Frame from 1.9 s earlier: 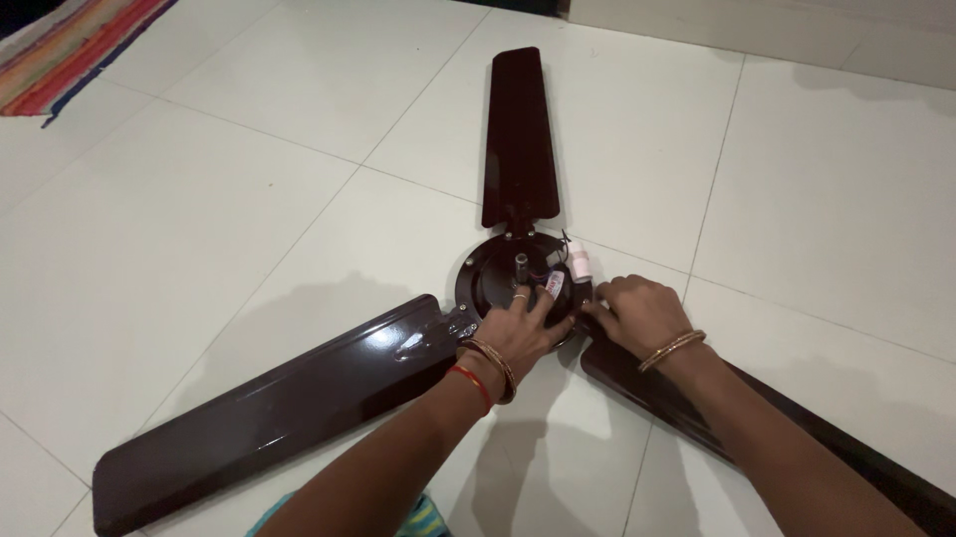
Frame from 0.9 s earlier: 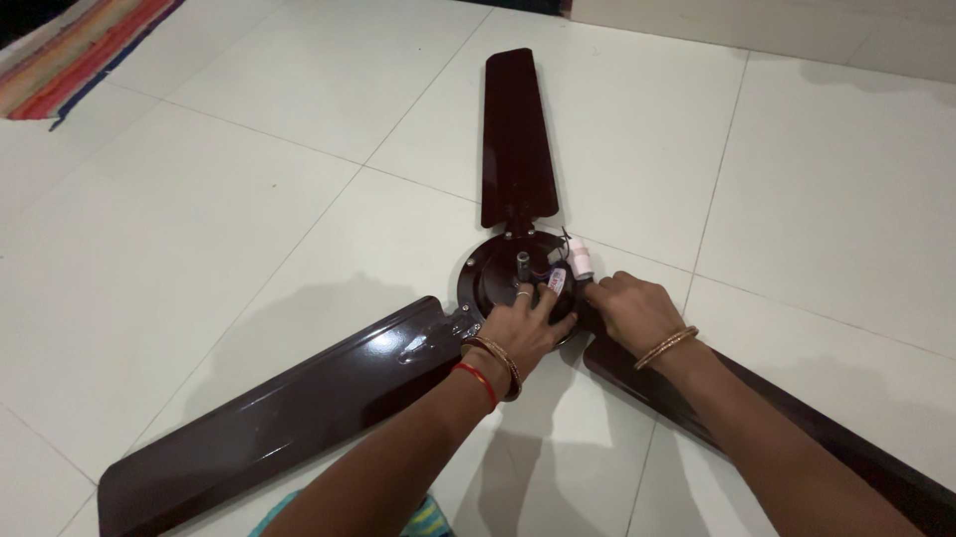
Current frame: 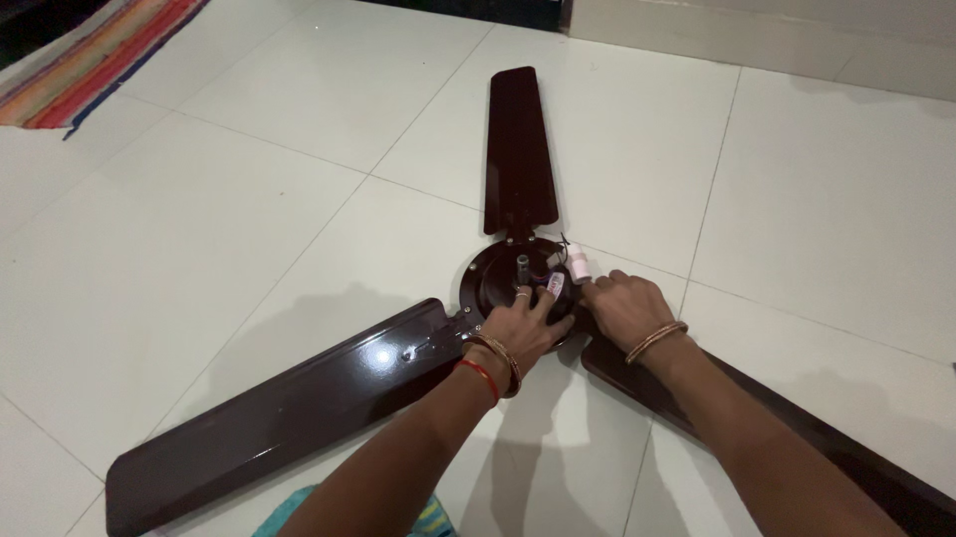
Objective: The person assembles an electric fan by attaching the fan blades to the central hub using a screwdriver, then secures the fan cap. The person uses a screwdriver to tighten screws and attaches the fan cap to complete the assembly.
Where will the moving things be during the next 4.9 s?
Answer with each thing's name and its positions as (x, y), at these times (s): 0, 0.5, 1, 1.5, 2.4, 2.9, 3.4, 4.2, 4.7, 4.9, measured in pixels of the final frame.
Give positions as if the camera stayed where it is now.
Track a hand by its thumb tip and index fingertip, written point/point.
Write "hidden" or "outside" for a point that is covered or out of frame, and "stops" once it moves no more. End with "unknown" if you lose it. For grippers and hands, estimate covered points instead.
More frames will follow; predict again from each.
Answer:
orange screwdriver with green handle: hidden outside outside outside outside (940, 464) outside (722, 286) (693, 235) (682, 233)
left hand: (534, 344)/(570, 315) (540, 334)/(572, 311) (532, 343)/(570, 313) (542, 333)/(572, 309) (826, 438)/(847, 407) outside outside (645, 356)/(656, 310) (527, 269)/(534, 259) (530, 279)/(537, 261)
right hand: (587, 301)/(598, 297) (601, 301)/(592, 295) (596, 302)/(589, 286) (583, 300)/(599, 291) (939, 473)/(946, 471) outside outside (879, 298)/(889, 260) (740, 203)/(758, 186) (725, 197)/(742, 184)

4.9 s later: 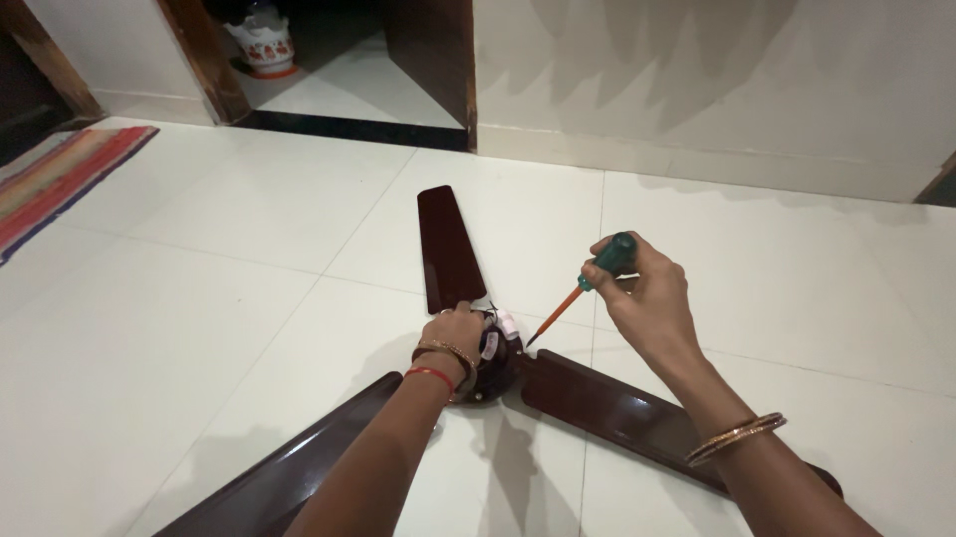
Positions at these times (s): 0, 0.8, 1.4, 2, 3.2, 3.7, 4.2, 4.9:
orange screwdriver with green handle: (575, 295) (559, 293) (546, 275) (543, 257) (546, 257) (548, 278) (542, 274) (542, 262)
left hand: (471, 345)/(474, 330) (482, 340)/(485, 328) (559, 285)/(545, 277) (561, 257)/(551, 254) (566, 260)/(549, 254) (557, 292)/(543, 260) (457, 326)/(451, 320) (443, 337)/(453, 325)
right hand: (583, 266)/(593, 258) (565, 265)/(572, 257) (543, 252)/(550, 217) (537, 233)/(556, 201) (545, 241)/(553, 221) (547, 247)/(555, 222) (543, 247)/(547, 239) (536, 233)/(552, 224)

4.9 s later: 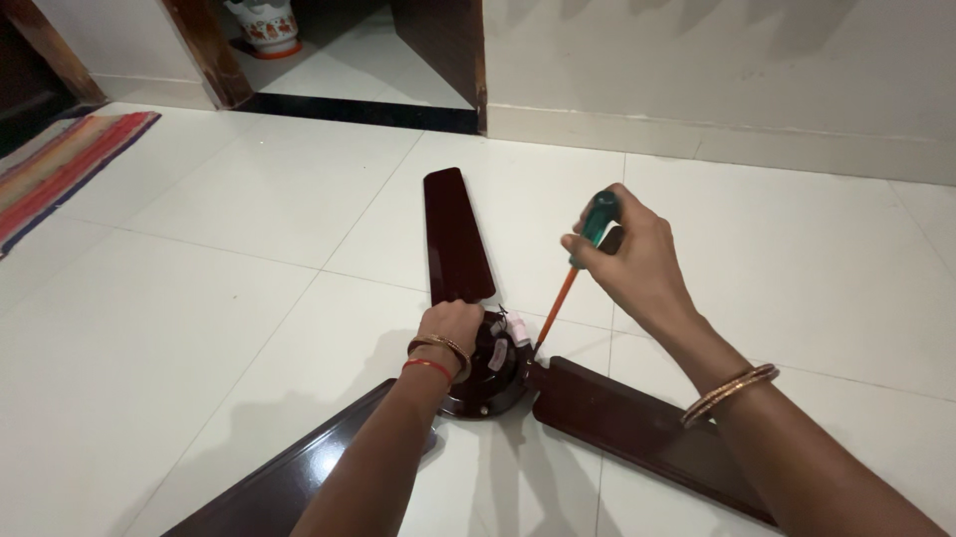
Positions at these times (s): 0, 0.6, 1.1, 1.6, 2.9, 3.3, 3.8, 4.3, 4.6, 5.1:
orange screwdriver with green handle: (572, 274) (567, 280) (563, 281) (567, 283) (723, 335) (790, 365) (773, 375) stops
left hand: (456, 345)/(466, 331) (461, 344)/(469, 333) (466, 338)/(467, 335) (464, 337)/(467, 336) (471, 344)/(471, 342) (474, 344)/(472, 342) (477, 348)/(471, 344) (477, 350)/(471, 348) (477, 350)/(470, 348) (450, 380)/(455, 345)
right hand: (564, 238)/(583, 228) (565, 250)/(591, 243) (569, 257)/(566, 236) (566, 256)/(587, 240) (678, 333)/(666, 323) (719, 372)/(708, 365) (559, 359)/(552, 354) (537, 372)/(533, 365) (534, 370)/(534, 362) (543, 386)/(540, 373)

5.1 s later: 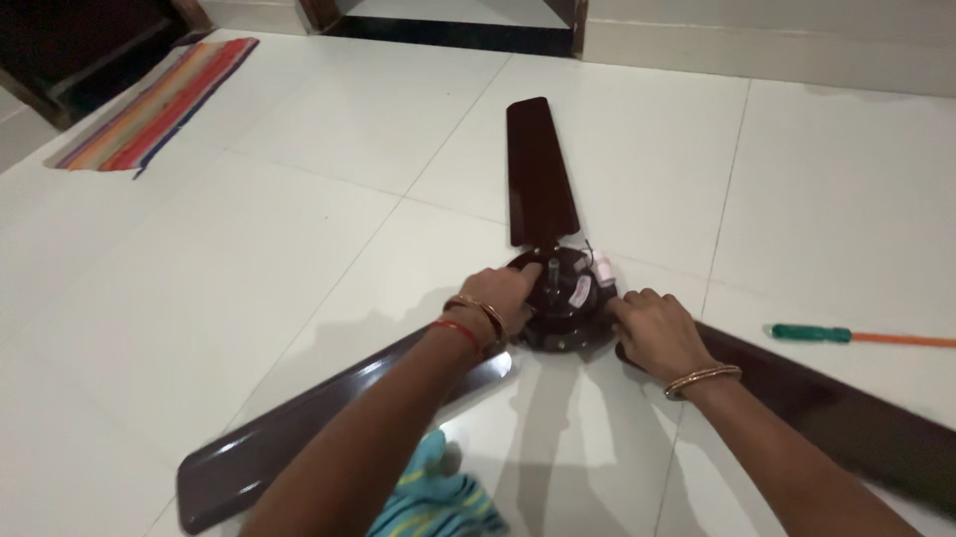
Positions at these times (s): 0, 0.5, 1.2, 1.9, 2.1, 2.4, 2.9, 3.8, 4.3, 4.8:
dark brown fan downrod: hidden hidden hidden hidden hidden outside hidden hidden hidden (534, 319)
left hand: (522, 312)/(529, 278) (619, 409)/(621, 377) outside outside outside outside outside outside (648, 422)/(636, 407) (566, 357)/(543, 353)
right hand: (619, 329)/(617, 316) (725, 445)/(713, 432) outside outside outside outside outside outside (631, 357)/(623, 343) (588, 204)/(595, 199)

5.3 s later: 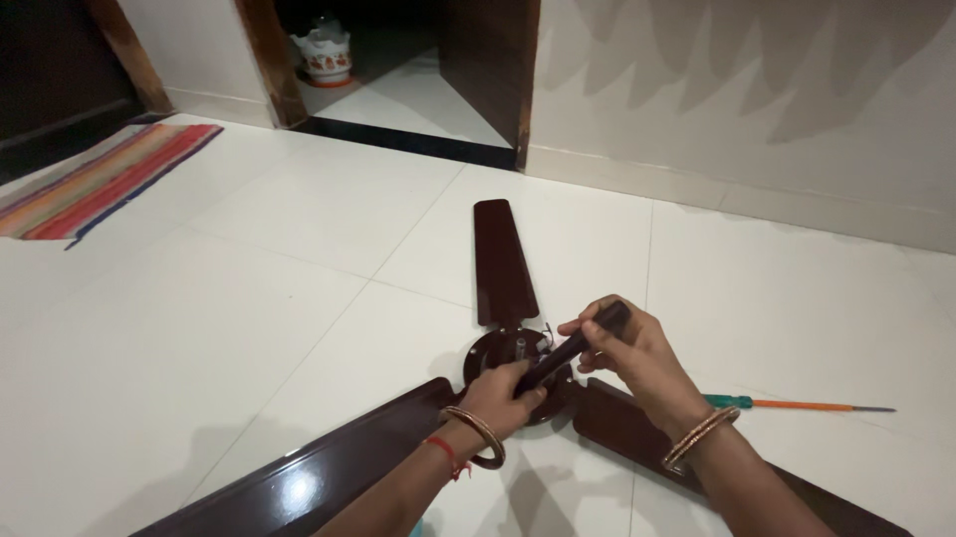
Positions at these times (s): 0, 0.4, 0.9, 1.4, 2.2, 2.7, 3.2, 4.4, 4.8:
dark brown fan downrod: (569, 349) (601, 374) (598, 433) (580, 366) (557, 299) (548, 297) (540, 305) (535, 316) (536, 313)
left hand: (546, 394)/(539, 384) (571, 424)/(545, 439) (575, 423)/(573, 448) (586, 308)/(567, 305) (520, 393)/(504, 370) (514, 393)/(508, 381) (511, 398)/(505, 385) (515, 335)/(520, 322) (522, 324)/(524, 315)
right hand: (583, 320)/(582, 323) (665, 318)/(654, 326) (604, 468)/(605, 423) (556, 362)/(562, 343) (554, 277)/(563, 280) (539, 282)/(546, 286) (531, 294)/(538, 291) (528, 302)/(532, 294) (530, 296)/(534, 286)

